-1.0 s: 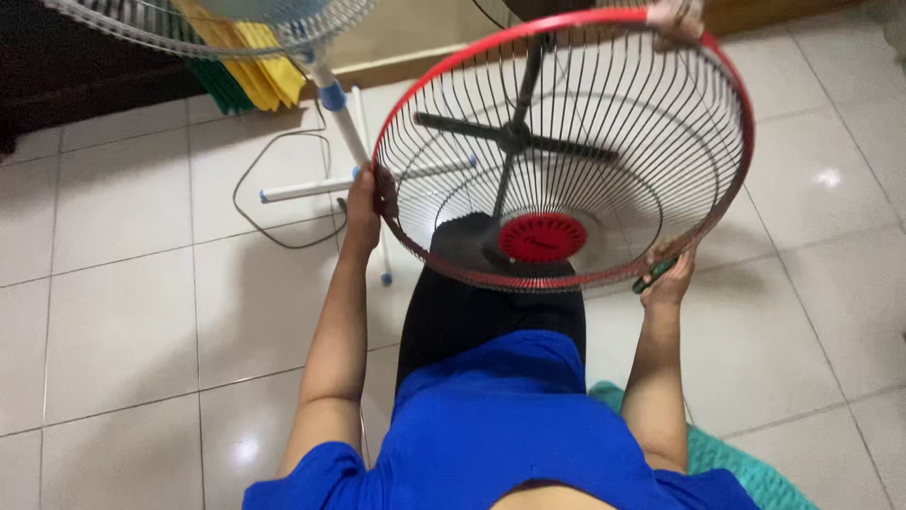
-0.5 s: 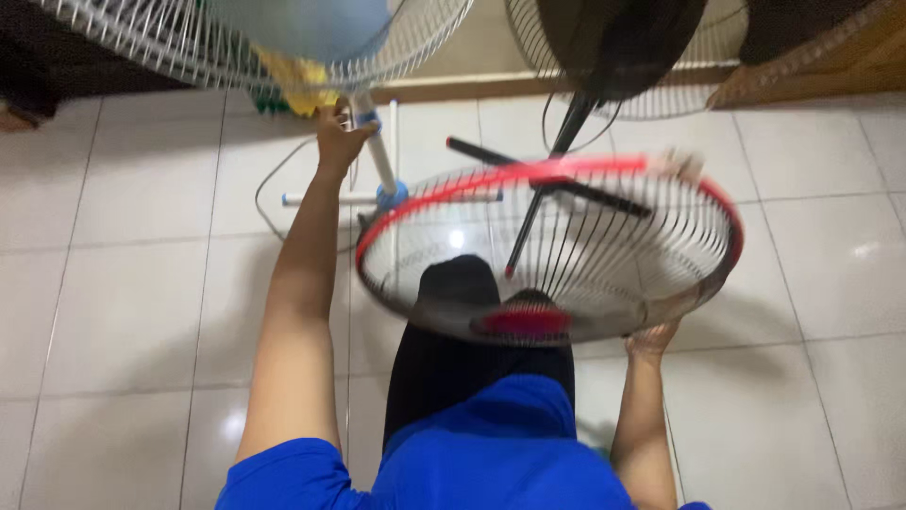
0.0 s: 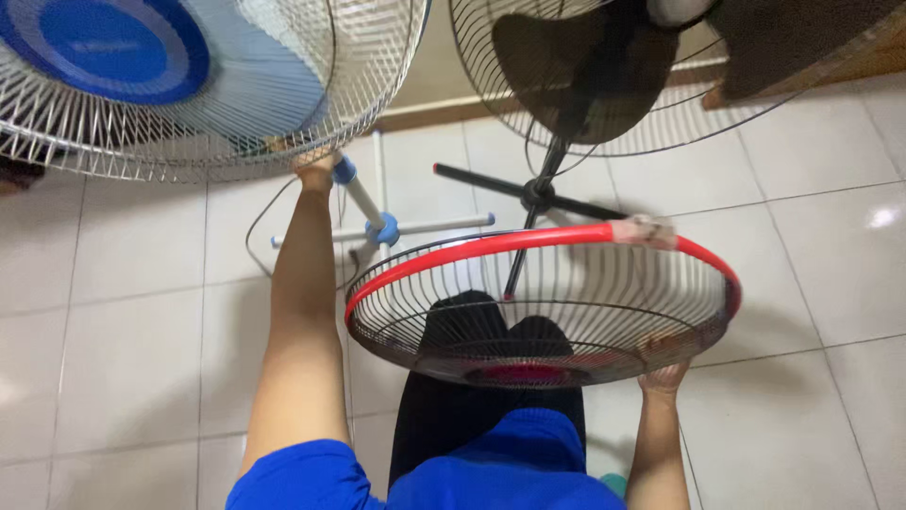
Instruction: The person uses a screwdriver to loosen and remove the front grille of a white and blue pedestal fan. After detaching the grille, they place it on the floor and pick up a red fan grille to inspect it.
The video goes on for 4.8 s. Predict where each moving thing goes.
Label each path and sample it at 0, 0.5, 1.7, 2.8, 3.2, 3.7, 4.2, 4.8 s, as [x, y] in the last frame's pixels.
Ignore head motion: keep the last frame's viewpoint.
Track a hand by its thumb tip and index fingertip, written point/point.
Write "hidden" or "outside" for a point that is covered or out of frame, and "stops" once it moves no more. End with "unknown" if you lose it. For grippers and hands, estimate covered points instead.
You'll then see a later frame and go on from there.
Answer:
black wire fan grille with red rim: [541, 306] [551, 314] [549, 240] [530, 259] [536, 252] [534, 248] [534, 249] [557, 267]
white and blue pedestal fan: [341, 169] [300, 182] [387, 234] stops
green-handled screwdriver: hidden hidden [682, 333] [669, 326] [656, 324] [646, 323] [636, 322] [663, 350]
left hand: [357, 120]/[327, 102] [302, 133]/[271, 110] [341, 227]/[343, 208] [295, 240]/[306, 221] [296, 247]/[317, 227] [330, 299]/[329, 276] [320, 287]/[329, 261] [395, 360]/[378, 309]
right hand: [702, 325]/[671, 314] [697, 315]/[667, 302] [682, 316]/[690, 300] [688, 286]/[691, 275] [694, 288]/[671, 276] [693, 279]/[680, 269] [684, 274]/[660, 261] [692, 305]/[669, 300]

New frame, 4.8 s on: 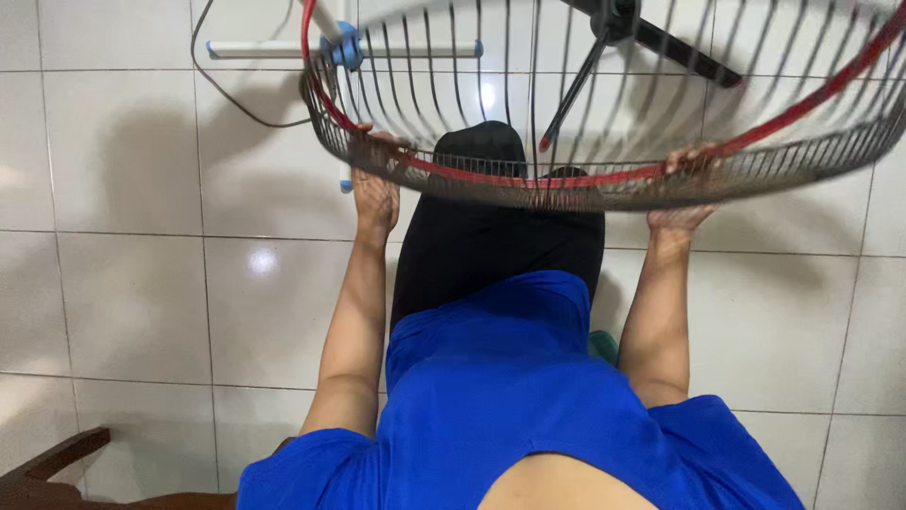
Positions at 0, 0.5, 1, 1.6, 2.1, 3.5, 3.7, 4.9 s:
black wire fan grille with red rim: [587, 92] [565, 314] [549, 315] [537, 309] [531, 315] [535, 301] [533, 300] [517, 303]
green-handled screwdriver: [673, 204] [687, 229] [672, 234] [675, 219] [637, 207] [650, 248] [642, 248] [658, 237]
left hand: [389, 192]/[368, 131] [360, 159]/[404, 175] [406, 175]/[434, 161] [428, 161]/[443, 165] [444, 167]/[448, 183] [337, 188]/[371, 186] [335, 197]/[373, 194] [327, 168]/[356, 190]
right hand: [724, 153]/[700, 146] [740, 216]/[693, 214] [686, 207]/[658, 209] [646, 220]/[629, 197] [617, 201]/[605, 211] [661, 224]/[626, 211] [662, 226]/[627, 210] [641, 228]/[619, 218]

